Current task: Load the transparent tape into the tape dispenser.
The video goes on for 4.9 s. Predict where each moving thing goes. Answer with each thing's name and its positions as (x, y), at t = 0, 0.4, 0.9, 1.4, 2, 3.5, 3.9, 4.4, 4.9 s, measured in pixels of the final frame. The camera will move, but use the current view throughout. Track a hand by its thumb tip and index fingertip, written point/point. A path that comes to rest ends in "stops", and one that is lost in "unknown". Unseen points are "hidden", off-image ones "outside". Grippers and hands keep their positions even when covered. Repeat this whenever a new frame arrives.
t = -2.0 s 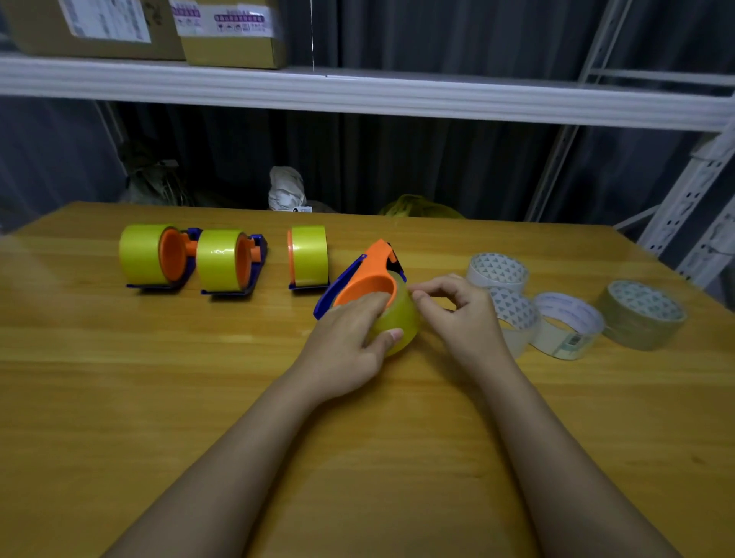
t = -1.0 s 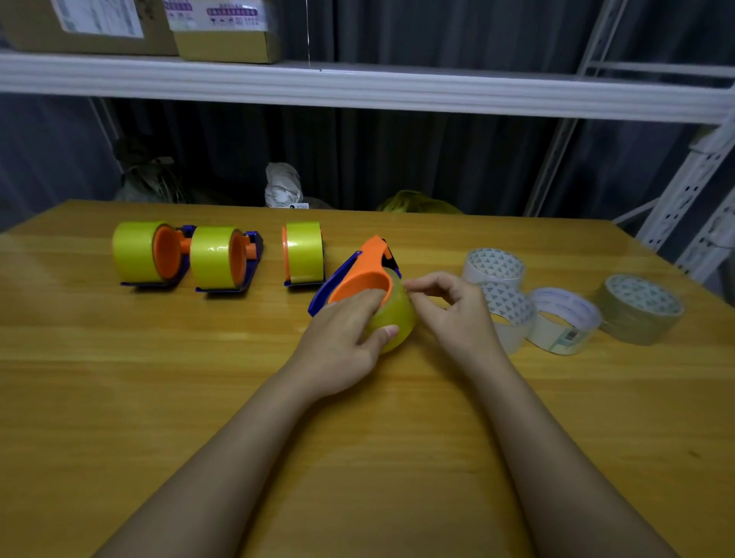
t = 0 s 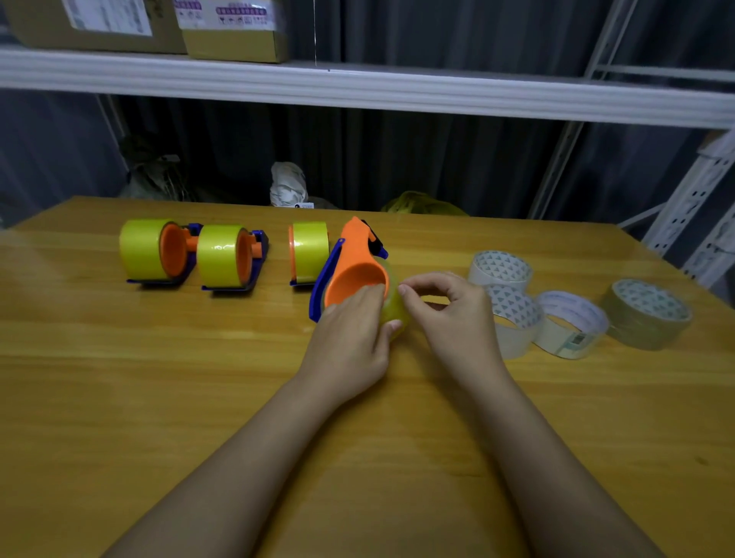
orange and blue tape dispenser with yellowish tape: (354, 274) (357, 276) (356, 277) (354, 278) (376, 286) (392, 297) (392, 298) (394, 298) (397, 305)
left hand: (399, 317)/(391, 294) (401, 322)/(397, 299) (402, 316)/(395, 290) (400, 317)/(394, 293) (407, 313)/(403, 284) (400, 300)/(400, 270) (398, 300)/(397, 271) (404, 300)/(403, 276) (403, 299)/(408, 279)
right hand: (401, 287)/(399, 287) (404, 302)/(406, 300) (402, 286)/(396, 273) (407, 283)/(403, 286) (433, 276)/(421, 276) (431, 271)/(421, 286) (432, 272)/(419, 281) (426, 270)/(416, 283) (428, 271)/(436, 283)

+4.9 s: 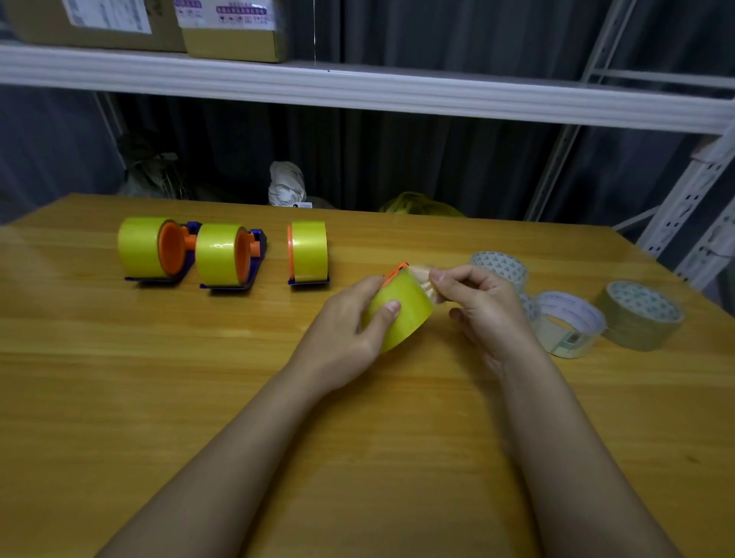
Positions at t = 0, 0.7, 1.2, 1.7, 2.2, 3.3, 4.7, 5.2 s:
orange and blue tape dispenser with yellowish tape: (395, 304) (368, 321) (366, 318) (368, 316) (366, 314) (376, 298) (379, 286) (385, 296)
left hand: (401, 298)/(406, 278) (334, 241)/(320, 300) (326, 244)/(345, 279) (384, 287)/(352, 273) (369, 282)/(347, 272) (379, 283)/(358, 295) (371, 274)/(362, 285) (375, 285)/(360, 296)
right hand: (426, 271)/(434, 283) (431, 277)/(437, 289) (424, 277)/(423, 295) (425, 271)/(422, 290) (416, 276)/(428, 310) (423, 274)/(419, 293) (448, 258)/(439, 277) (439, 257)/(447, 272)

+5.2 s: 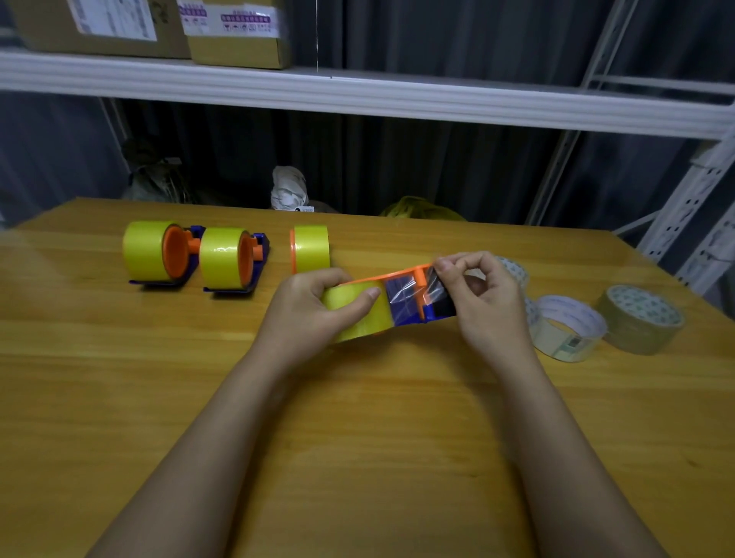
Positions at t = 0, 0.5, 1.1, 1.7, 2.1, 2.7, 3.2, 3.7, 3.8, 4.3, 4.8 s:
left hand: (377, 288)/(362, 300) (371, 284)/(362, 298) (367, 280)/(360, 292) (359, 283)/(355, 288) (357, 287)/(364, 285) (376, 280)/(354, 301) (378, 284)/(365, 286) (373, 294)/(361, 277) (373, 297)/(358, 270) (390, 288)/(374, 292) (376, 290)/(368, 295)
right hand: (440, 260)/(448, 276) (442, 258)/(445, 270) (460, 261)/(455, 272) (455, 262)/(449, 270) (453, 259)/(448, 270) (445, 254)/(439, 253) (449, 258)/(442, 265) (450, 257)/(443, 266) (454, 256)/(445, 264) (457, 253)/(451, 267) (466, 256)/(458, 266)

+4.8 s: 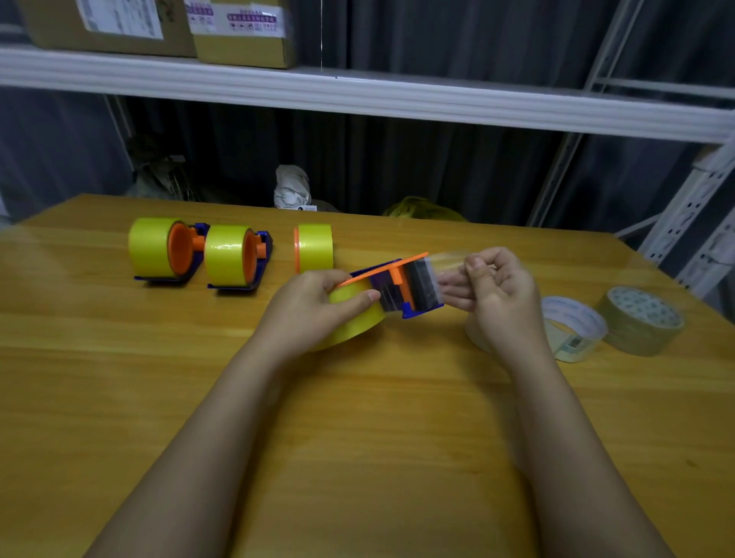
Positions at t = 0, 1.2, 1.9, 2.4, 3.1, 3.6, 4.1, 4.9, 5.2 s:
orange and blue tape dispenser with yellowish tape: (381, 296) (383, 297) (381, 296) (398, 294) (403, 287) (388, 289) (368, 293) (362, 281) (364, 281)
left hand: (379, 289)/(371, 294) (373, 284)/(367, 301) (387, 296)/(360, 296) (393, 299)/(381, 300) (401, 285)/(380, 300) (381, 288)/(357, 304) (360, 282)/(338, 304) (349, 268)/(332, 283) (352, 269)/(333, 289)
right hand: (468, 256)/(461, 266) (473, 250)/(468, 263) (458, 251)/(451, 264) (484, 240)/(478, 248) (509, 244)/(502, 257) (505, 246)/(495, 257) (472, 251)/(495, 229) (431, 265)/(424, 267) (426, 267)/(418, 268)

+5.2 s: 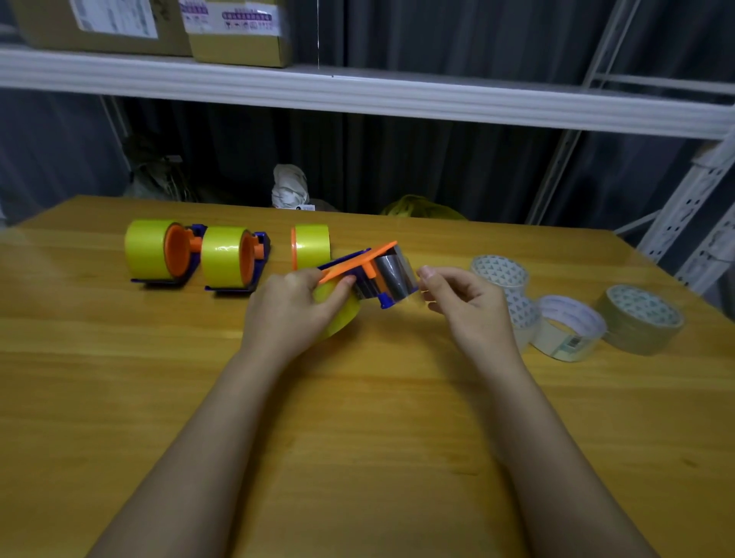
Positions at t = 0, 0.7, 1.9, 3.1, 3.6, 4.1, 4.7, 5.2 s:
orange and blue tape dispenser with yellowish tape: (362, 282) (360, 283) (370, 294) (387, 287) (379, 268) (370, 263) (364, 257) (365, 254)
left hand: (350, 270)/(331, 291) (352, 272)/(332, 287) (362, 281)/(346, 306) (373, 250)/(381, 302) (360, 246)/(383, 266) (314, 258)/(332, 267) (310, 260)/(327, 269) (334, 263)/(345, 275)
right hand: (423, 268)/(416, 269) (422, 271)/(416, 265) (445, 263)/(442, 251) (398, 289)/(403, 248) (354, 331)/(399, 243) (363, 239)/(369, 255) (364, 220)/(375, 260) (403, 248)/(410, 236)

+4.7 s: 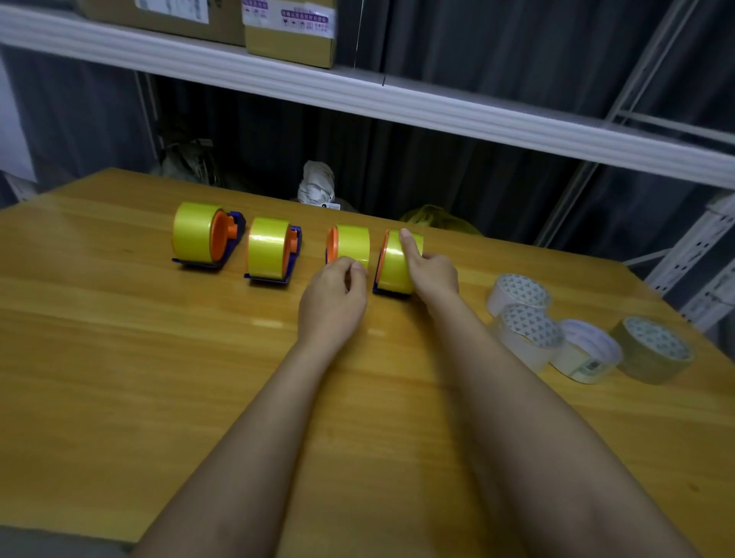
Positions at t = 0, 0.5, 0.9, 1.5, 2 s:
clear tape roll with patterned core: (518, 295) (518, 295) (523, 294) (485, 272) (472, 255)
clear tape roll with patterned core: (528, 337) (528, 337) (523, 337) (489, 320) (475, 298)
thin tape roll with white labelled core: (586, 351) (586, 351) (580, 351) (547, 327) (525, 302)
brownish tape roll: (652, 350) (652, 350) (674, 348) (543, 280) (519, 259)
left hand: (355, 261)/(368, 271) (380, 267)/(386, 279) (554, 363)/(528, 280) (488, 279)/(490, 278) (472, 257)/(474, 255)
right hand: (405, 228)/(407, 266) (442, 259)/(448, 249) (593, 316)/(636, 319) (551, 298)/(539, 288) (517, 279)/(519, 260)

